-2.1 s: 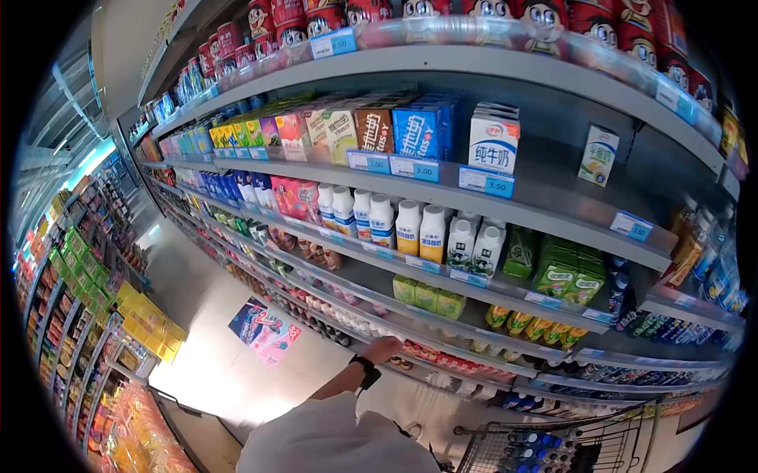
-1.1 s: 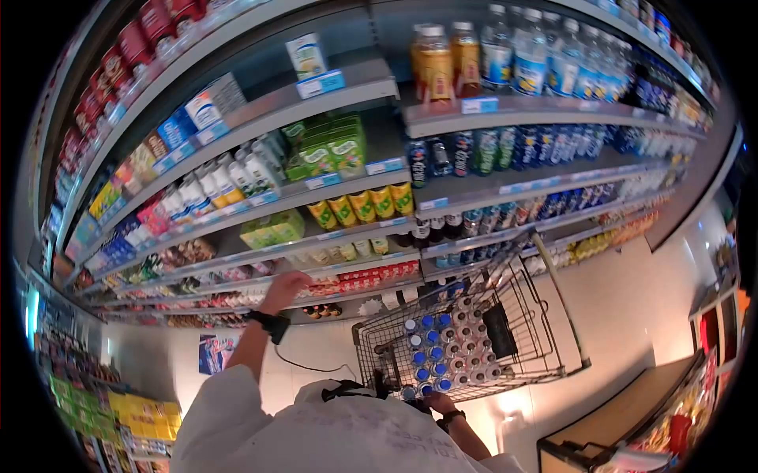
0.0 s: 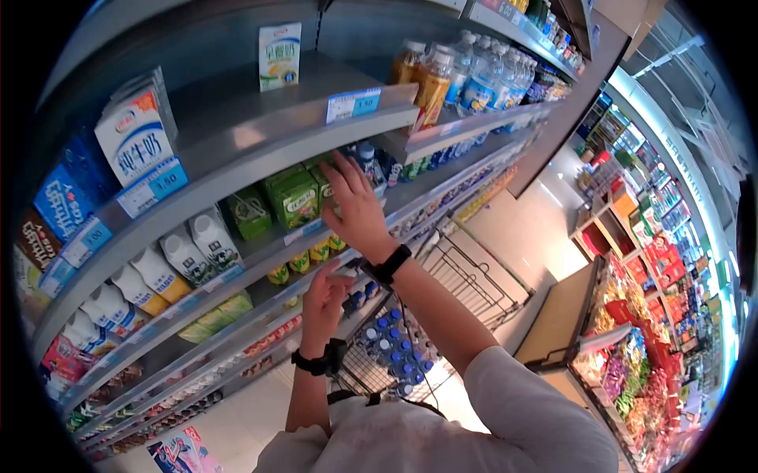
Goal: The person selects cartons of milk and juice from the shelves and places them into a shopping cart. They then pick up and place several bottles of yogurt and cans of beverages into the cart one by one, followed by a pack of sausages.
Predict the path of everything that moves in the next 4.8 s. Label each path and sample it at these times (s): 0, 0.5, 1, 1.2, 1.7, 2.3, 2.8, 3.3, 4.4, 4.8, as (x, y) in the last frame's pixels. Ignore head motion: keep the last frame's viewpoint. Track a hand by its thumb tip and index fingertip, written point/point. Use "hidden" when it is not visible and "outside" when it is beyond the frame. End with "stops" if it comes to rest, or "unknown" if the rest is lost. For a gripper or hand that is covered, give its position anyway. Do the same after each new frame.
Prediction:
green drink carton: (329, 182) (391, 269) (392, 376) stops
green drink carton: (295, 199) (295, 199) (295, 199) (295, 199) (295, 199) (295, 199) (321, 217) (391, 371) (379, 364) (379, 364)
left hand: (341, 280)/(339, 259) (347, 282)/(354, 261) (390, 378)/(387, 377) (388, 387)/(389, 384) (359, 389)/(364, 389) (325, 281)/(313, 259) (330, 267)/(296, 225) (382, 363)/(381, 366) (338, 362)/(341, 361) (319, 297)/(323, 292)
right hand: (334, 196)/(325, 159) (404, 285)/(421, 255) (390, 377)/(388, 368) (384, 374)/(384, 372) (387, 382)/(391, 381) (386, 245)/(379, 229) (337, 236)/(338, 191) (391, 365)/(386, 350) (410, 380)/(410, 375) (536, 334)/(533, 336)

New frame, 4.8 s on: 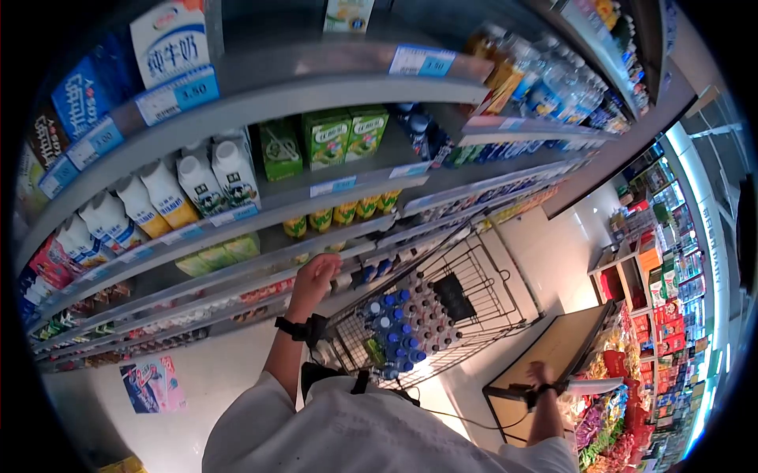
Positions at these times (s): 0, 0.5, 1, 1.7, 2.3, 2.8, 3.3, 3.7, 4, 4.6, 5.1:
green drink carton: (281, 150) (281, 150) (282, 144) (352, 270) (388, 366) (375, 347) (365, 331) stops
green drink carton: (366, 134) (366, 134) (366, 134) (366, 134) (366, 134) (366, 134) (366, 134) (366, 134) (366, 134) (371, 138) (390, 307)
left hand: (332, 260)/(336, 256) (304, 217)/(312, 201) (271, 254)/(273, 239) (360, 279)/(365, 234) (385, 376)/(379, 364) (347, 384)/(343, 378) (320, 363)/(320, 358) (303, 284)/(305, 271) (272, 247)/(260, 214) (349, 239)/(343, 201) (373, 299)/(380, 290)
right hand: (533, 360)/(530, 361) (433, 231)/(426, 211) (266, 172)/(281, 148) (382, 294)/(387, 268) (396, 369)/(385, 351) (354, 328)/(352, 319) (364, 344)/(369, 341) (408, 326)/(404, 321) (359, 249)/(353, 232) (377, 154)/(378, 126) (397, 317)/(398, 291)

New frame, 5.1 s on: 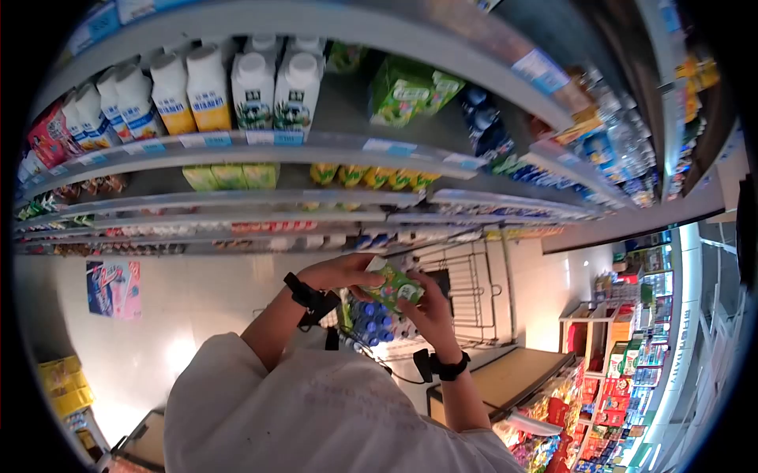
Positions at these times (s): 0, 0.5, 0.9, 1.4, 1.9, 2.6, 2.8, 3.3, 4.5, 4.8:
green drink carton: (393, 286) (346, 297) (342, 294) (338, 291) (341, 283) stops
green drink carton: (399, 96) (399, 96) (399, 96) (399, 96) (399, 96) (399, 96) (399, 96) (436, 103) (331, 293) (331, 327)
left hand: (385, 274)/(390, 266) (322, 324)/(320, 317) (315, 336)/(315, 330) (301, 328)/(301, 325) (289, 316)/(290, 314) (369, 199)/(379, 184) (396, 139)/(392, 98) (402, 148)/(401, 106) (320, 319)/(322, 312) (310, 314)/(313, 311)
right hand: (401, 299)/(410, 273) (345, 301)/(349, 287) (335, 276)/(336, 276) (335, 276)/(337, 276) (339, 292)/(343, 282) (510, 237)/(502, 227) (474, 145)/(472, 127) (443, 130)/(473, 97) (328, 300)/(333, 290) (328, 328)/(327, 329)

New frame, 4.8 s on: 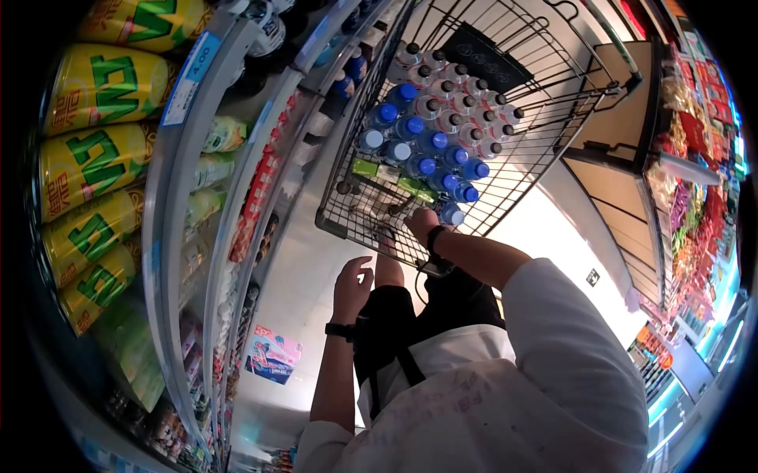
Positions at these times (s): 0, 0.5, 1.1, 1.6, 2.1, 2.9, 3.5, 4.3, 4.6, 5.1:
green drink carton: (411, 216) hidden hidden (425, 210) (425, 210) hidden hidden hidden hidden hidden
white milk bottle with dark green label: hidden hidden hidden hidden hidden hidden outside (404, 194) (408, 209) hidden
left hand: (370, 267)/(369, 256) (376, 270)/(376, 261) (374, 270)/(374, 261) (356, 274)/(357, 262) (293, 355)/(287, 343) unknown
right hand: (409, 221)/(410, 220) (418, 220)/(420, 219) (406, 207)/(405, 207) (457, 245)/(458, 234) (508, 244)/(501, 229) unknown

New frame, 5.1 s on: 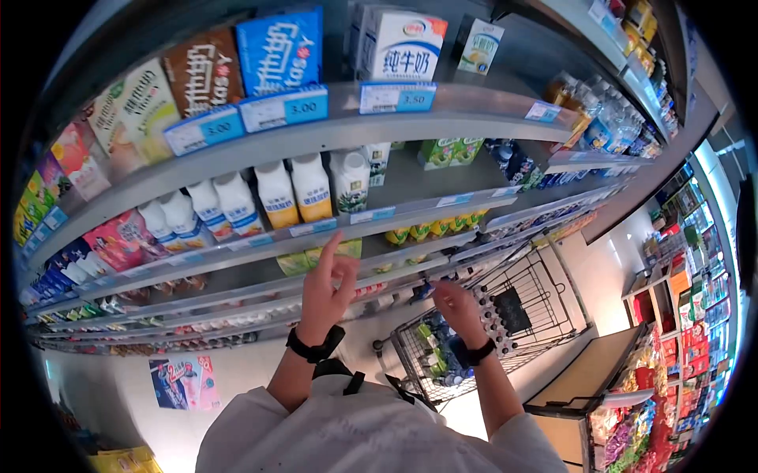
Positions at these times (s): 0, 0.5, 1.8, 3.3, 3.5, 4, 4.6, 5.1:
white milk bottle with dark green label: (349, 181) (359, 179) (427, 346) hidden hidden hidden hidden hidden
white and yellow yogurt bottle: (311, 187) (311, 187) hidden (316, 187) (352, 228) (436, 367) (417, 325) (421, 328)
left hand: (355, 266)/(347, 235) (373, 235)/(341, 192) (418, 394)/(411, 381) (322, 253)/(304, 209) (343, 274)/(321, 227) (424, 380)/(434, 356) (396, 379)/(390, 372) (380, 377)/(377, 371)
right hand: (436, 294)/(433, 284) (359, 199)/(380, 157) (420, 346)/(420, 347) (335, 228)/(343, 182) (359, 270)/(391, 214) (431, 374)/(437, 354) (410, 334)/(411, 319) (420, 334)/(417, 324)

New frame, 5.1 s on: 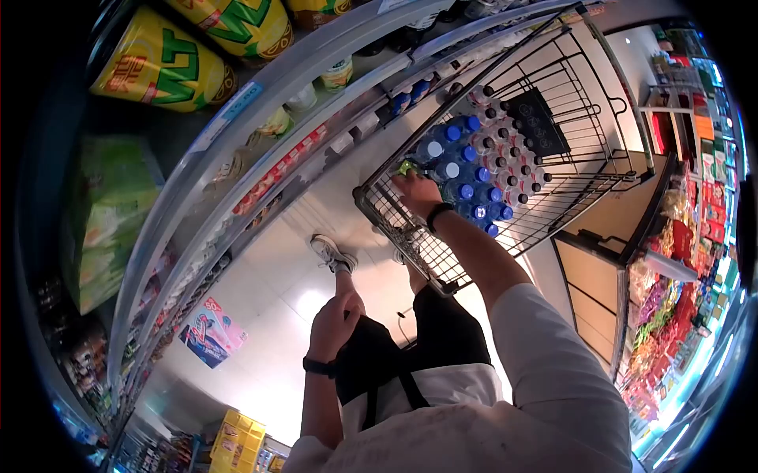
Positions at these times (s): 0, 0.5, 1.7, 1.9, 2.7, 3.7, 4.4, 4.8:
left hand: (357, 305)/(351, 291) (324, 312)/(320, 298) unknown

